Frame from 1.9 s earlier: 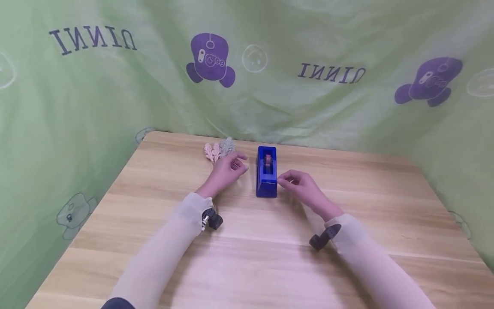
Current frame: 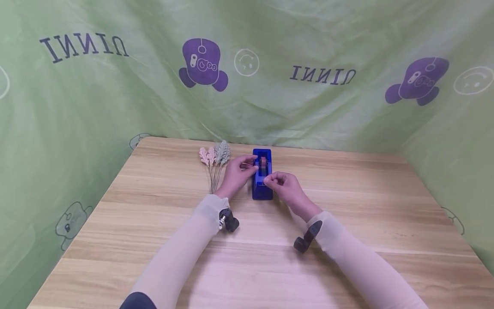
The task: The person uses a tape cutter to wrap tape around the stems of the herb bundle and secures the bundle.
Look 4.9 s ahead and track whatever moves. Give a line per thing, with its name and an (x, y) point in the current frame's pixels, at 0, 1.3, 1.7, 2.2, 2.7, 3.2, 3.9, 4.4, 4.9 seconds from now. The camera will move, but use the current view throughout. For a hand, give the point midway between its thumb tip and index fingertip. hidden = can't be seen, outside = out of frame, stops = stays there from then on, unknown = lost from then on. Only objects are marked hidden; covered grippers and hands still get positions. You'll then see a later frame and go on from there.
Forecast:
clear tape strip: (264, 174) (264, 175) (265, 176) (265, 178) (265, 182) (266, 185) (267, 191) (268, 195) (267, 197)
right hand: (265, 183) (266, 182) (266, 184) (267, 189) (267, 194) (269, 199) (268, 208) (269, 214) (269, 222)

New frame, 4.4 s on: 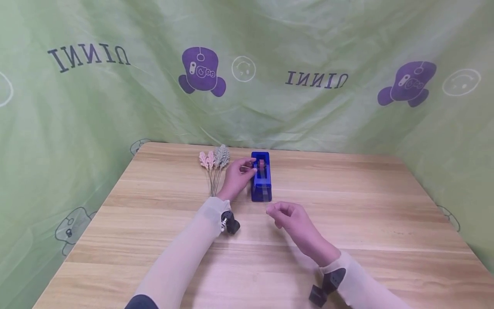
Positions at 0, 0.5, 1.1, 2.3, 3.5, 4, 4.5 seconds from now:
pink and grey herb bundle: (214, 171) (214, 171) (214, 171) (216, 171) (213, 172) (211, 168) (208, 162)
left hand: (256, 165) (256, 165) (256, 165) (213, 187) (206, 199) (198, 192) (190, 186)
right hand: (267, 213) (267, 221) (268, 227) stops

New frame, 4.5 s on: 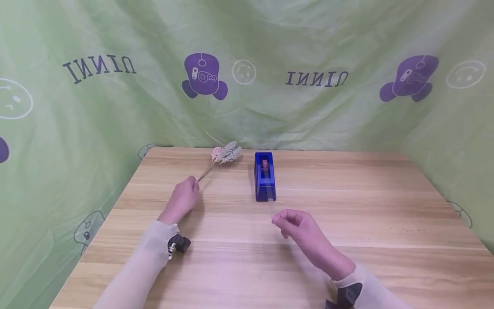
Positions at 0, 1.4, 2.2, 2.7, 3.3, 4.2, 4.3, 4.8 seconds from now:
pink and grey herb bundle: (212, 164) (218, 208) (259, 212) (285, 207) (300, 210) (307, 207) stops
left hand: (195, 187) (176, 220) (221, 220) (243, 216) (257, 217) (262, 214) stops

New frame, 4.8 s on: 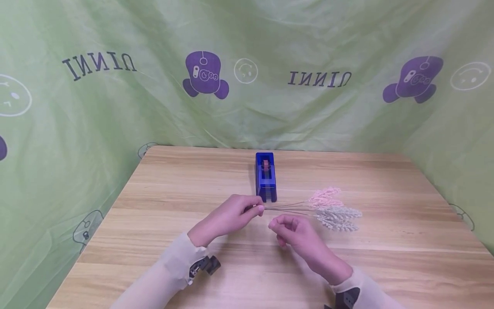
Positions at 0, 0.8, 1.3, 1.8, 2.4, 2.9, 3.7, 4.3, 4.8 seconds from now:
pink and grey herb bundle: (310, 209) (308, 206) (307, 205) (307, 205) (309, 205) (309, 207) (321, 204) stops
right hand: (270, 229) (269, 219) (268, 220) (269, 217) (269, 221) (270, 241) (272, 210) stops

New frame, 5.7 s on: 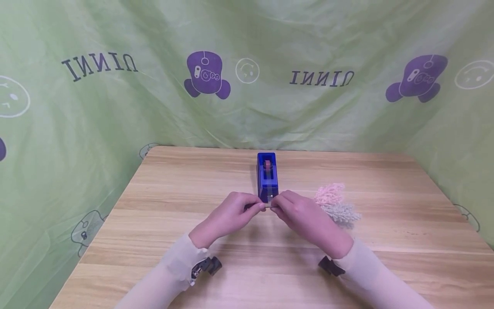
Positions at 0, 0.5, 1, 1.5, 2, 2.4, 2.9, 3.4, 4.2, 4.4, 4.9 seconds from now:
pink and grey herb bundle: (323, 203) (327, 203) (333, 209) stops
right hand: (273, 209) (277, 212) (280, 218) (278, 217) (280, 218) (281, 216) (281, 216) (279, 216) (279, 213) stops

